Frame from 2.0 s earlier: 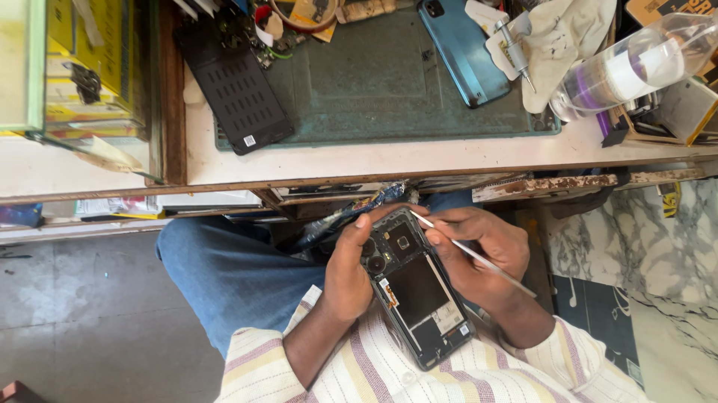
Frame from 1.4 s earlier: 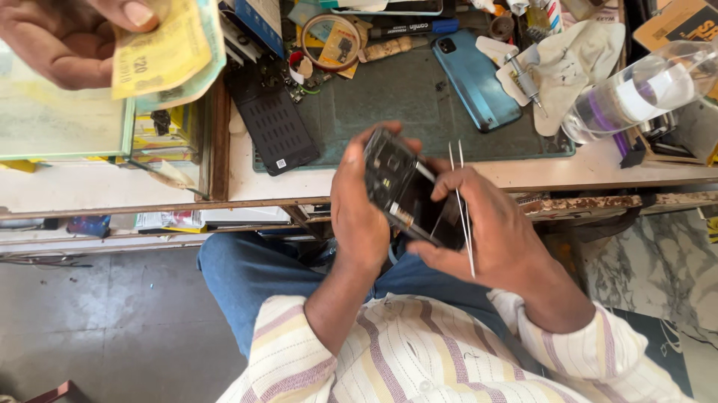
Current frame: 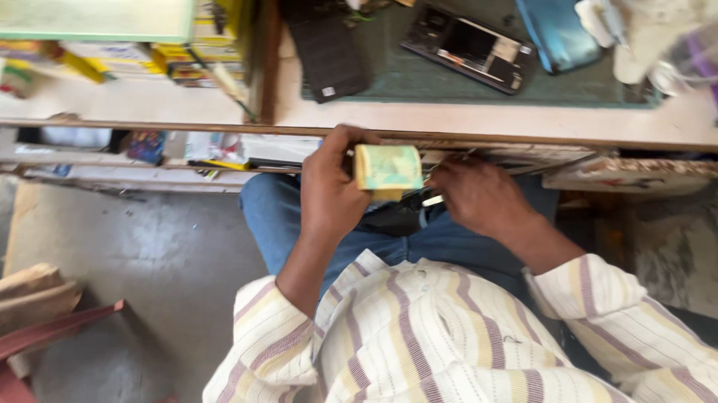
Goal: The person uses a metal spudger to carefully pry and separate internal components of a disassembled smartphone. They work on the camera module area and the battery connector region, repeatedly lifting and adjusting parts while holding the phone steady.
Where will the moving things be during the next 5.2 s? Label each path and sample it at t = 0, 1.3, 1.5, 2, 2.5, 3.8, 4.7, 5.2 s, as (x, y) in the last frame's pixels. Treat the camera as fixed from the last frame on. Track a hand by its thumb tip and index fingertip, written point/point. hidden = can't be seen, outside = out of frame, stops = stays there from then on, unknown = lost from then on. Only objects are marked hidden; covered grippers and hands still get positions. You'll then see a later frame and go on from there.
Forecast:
black smartphone with back removed: (468, 48) (468, 48) (464, 43) (461, 46) (462, 49) (561, 113) (495, 123) (449, 176)
metal tweezers: (438, 198) (499, 122) (485, 39) (472, 48) (480, 50) (605, 141) (529, 151) (491, 213)
left hand: (373, 165)/(371, 145) (398, 257)/(393, 253) (407, 261)/(396, 267) (419, 209)/(413, 210) (402, 265)/(399, 262) (337, 190)/(328, 188) (330, 199)/(323, 198) (381, 181)/(407, 124)
right hand: (444, 194)/(440, 188) (486, 128)/(487, 123) (466, 78)/(493, 37) (465, 86)/(486, 0) (464, 88)/(487, 4) (556, 155)/(597, 58) (491, 164)/(519, 75) (452, 224)/(471, 135)

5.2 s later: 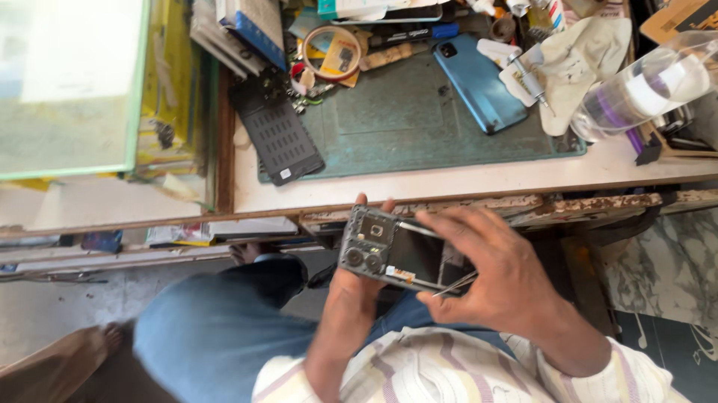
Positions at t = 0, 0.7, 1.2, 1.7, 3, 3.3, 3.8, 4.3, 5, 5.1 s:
black smartphone with back removed: (411, 254) (409, 303) (403, 304) (407, 308) (407, 312) (408, 311) (411, 315) stops
metal tweezers: (455, 285) (463, 270) (452, 270) (452, 276) (455, 271) (461, 274) (467, 271) (462, 277) stops
left hand: (342, 279)/(364, 205) (345, 248)/(407, 233) (347, 250)/(405, 238) (350, 252)/(407, 243) (350, 254)/(414, 241) (350, 254)/(413, 241) (355, 255)/(420, 246) stops
right hand: (420, 299)/(426, 212) (434, 268)/(428, 250) (431, 269)/(426, 248) (432, 276)/(428, 261) (439, 272)/(436, 265) (445, 274)/(444, 263) (449, 268)/(450, 263) (443, 277)/(442, 269) (448, 276)/(448, 271) (443, 279)/(445, 274)

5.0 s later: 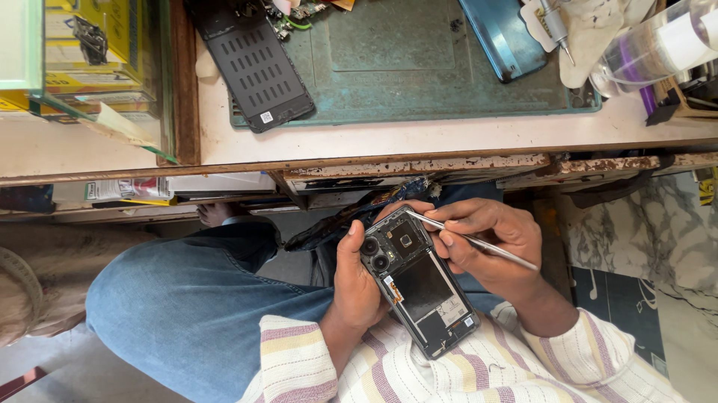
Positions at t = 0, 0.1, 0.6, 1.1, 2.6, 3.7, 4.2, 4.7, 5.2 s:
metal tweezers: (471, 240) (468, 245) (476, 228) (493, 227) (506, 226) (464, 263) (475, 261) (476, 253) (511, 243)
left hand: (355, 214)/(427, 208) (354, 218)/(422, 208) (352, 216)/(431, 209) (336, 215)/(427, 200) (331, 216)/(420, 193) (361, 244)/(424, 215) (356, 236)/(423, 209) (354, 234)/(417, 204) (335, 216)/(416, 196)
right hand: (451, 238)/(451, 232) (446, 241)/(448, 235) (460, 233)/(459, 225) (466, 227)/(472, 208) (476, 218)/(468, 199) (435, 251)/(451, 245) (438, 255)/(441, 240) (436, 237)/(449, 233) (472, 251)/(468, 231)

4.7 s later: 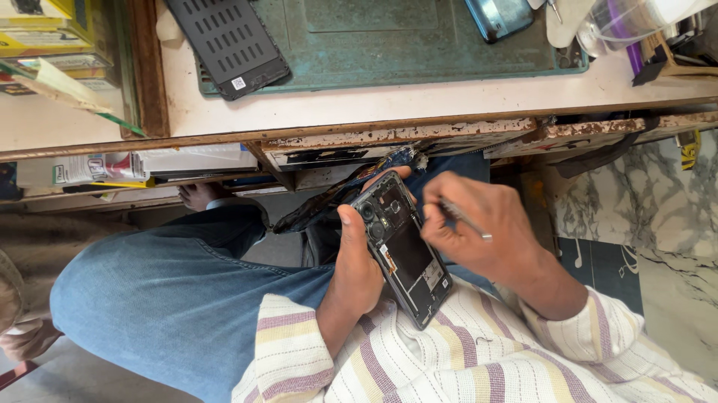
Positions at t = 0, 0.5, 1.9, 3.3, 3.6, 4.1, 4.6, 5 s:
black smartphone with back removed: (403, 250) (394, 246) (394, 250) (394, 250) (391, 249) (377, 229) (369, 221) (419, 256)
metal tweezers: (462, 218) (497, 206) (490, 199) (539, 161) (536, 161) (517, 165) (469, 208) (563, 138)
left hand: (338, 202)/(402, 171) (319, 187)/(402, 163) (323, 190)/(405, 169) (301, 194)/(402, 162) (302, 190)/(402, 158) (286, 184)/(365, 146) (269, 199)/(341, 141) (262, 214)/(402, 187)
right hand: (422, 204)/(435, 200) (459, 216)/(454, 196) (469, 212)/(464, 207) (535, 170)/(502, 182) (545, 175)/(508, 195) (518, 188)/(495, 202) (440, 246)/(468, 237) (495, 195)/(524, 202)

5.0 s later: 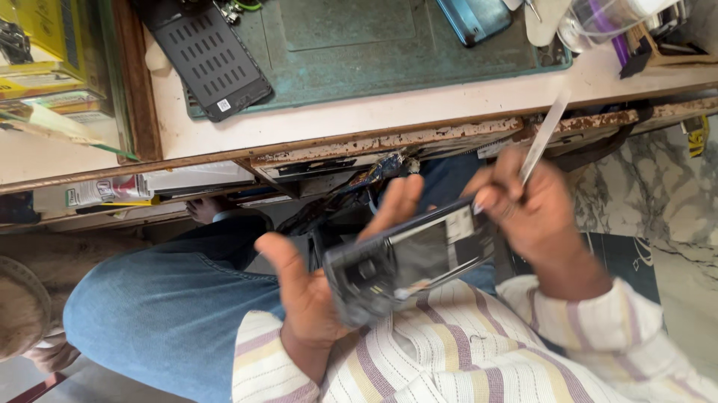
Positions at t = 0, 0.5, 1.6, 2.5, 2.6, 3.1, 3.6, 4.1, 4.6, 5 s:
black smartphone with back removed: (409, 260) (393, 239) (378, 193) (375, 196) (374, 196) (374, 196) (375, 198) stops
metal tweezers: (544, 137) (540, 80) (437, 267) (430, 273) (430, 274) (422, 275) (432, 275) (426, 280) (417, 278) (442, 268)
left hand: (257, 226)/(390, 193) (333, 191)/(427, 172) (317, 167)/(397, 147) (315, 173)/(393, 155) (313, 173)/(396, 161) (313, 176)/(395, 158) (315, 177)/(392, 154) (312, 181)/(396, 172) (312, 183)/(390, 165) (317, 180)/(394, 159)
right hand: (481, 196)/(511, 201) (555, 69)/(510, 129) (393, 259)/(399, 249) (388, 264)/(393, 254) (387, 263)/(391, 254) (385, 264)/(390, 255) (392, 266)/(396, 255) (385, 267)/(391, 259) (376, 263)/(383, 256) (396, 260)/(398, 244)

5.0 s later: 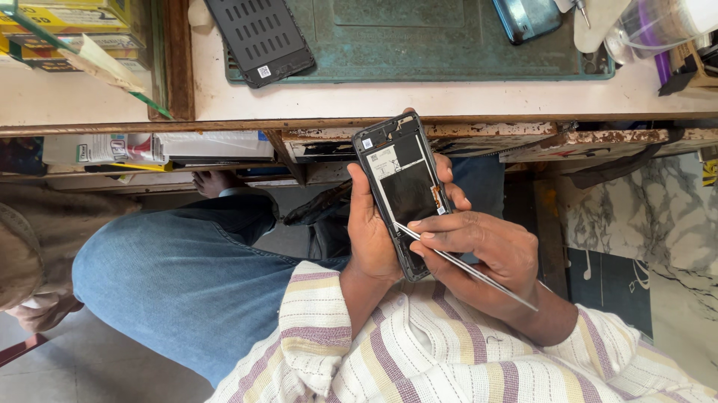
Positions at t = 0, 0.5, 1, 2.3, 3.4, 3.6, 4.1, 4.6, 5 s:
black smartphone with back removed: (405, 194) (411, 199) (409, 194) (425, 210) (434, 220) stops
metal tweezers: (467, 266) (536, 286) (455, 289) (623, 190) (490, 251) (548, 224) (649, 194) (473, 258) (467, 259)
left hand: (344, 165)/(429, 151) (357, 161)/(440, 169) (375, 197)/(405, 142) (387, 179)/(453, 177) (402, 181)/(461, 194) (396, 180)/(464, 180) (391, 168)/(447, 132) (377, 169)/(436, 136) (377, 169)/(435, 141)
right hand: (419, 254)/(424, 238) (461, 234)/(450, 231) (419, 249)/(427, 236) (588, 143)/(592, 150) (456, 194)/(473, 196) (524, 170)/(530, 180) (663, 177)/(594, 165) (433, 246)/(444, 222) (425, 244)/(434, 234)

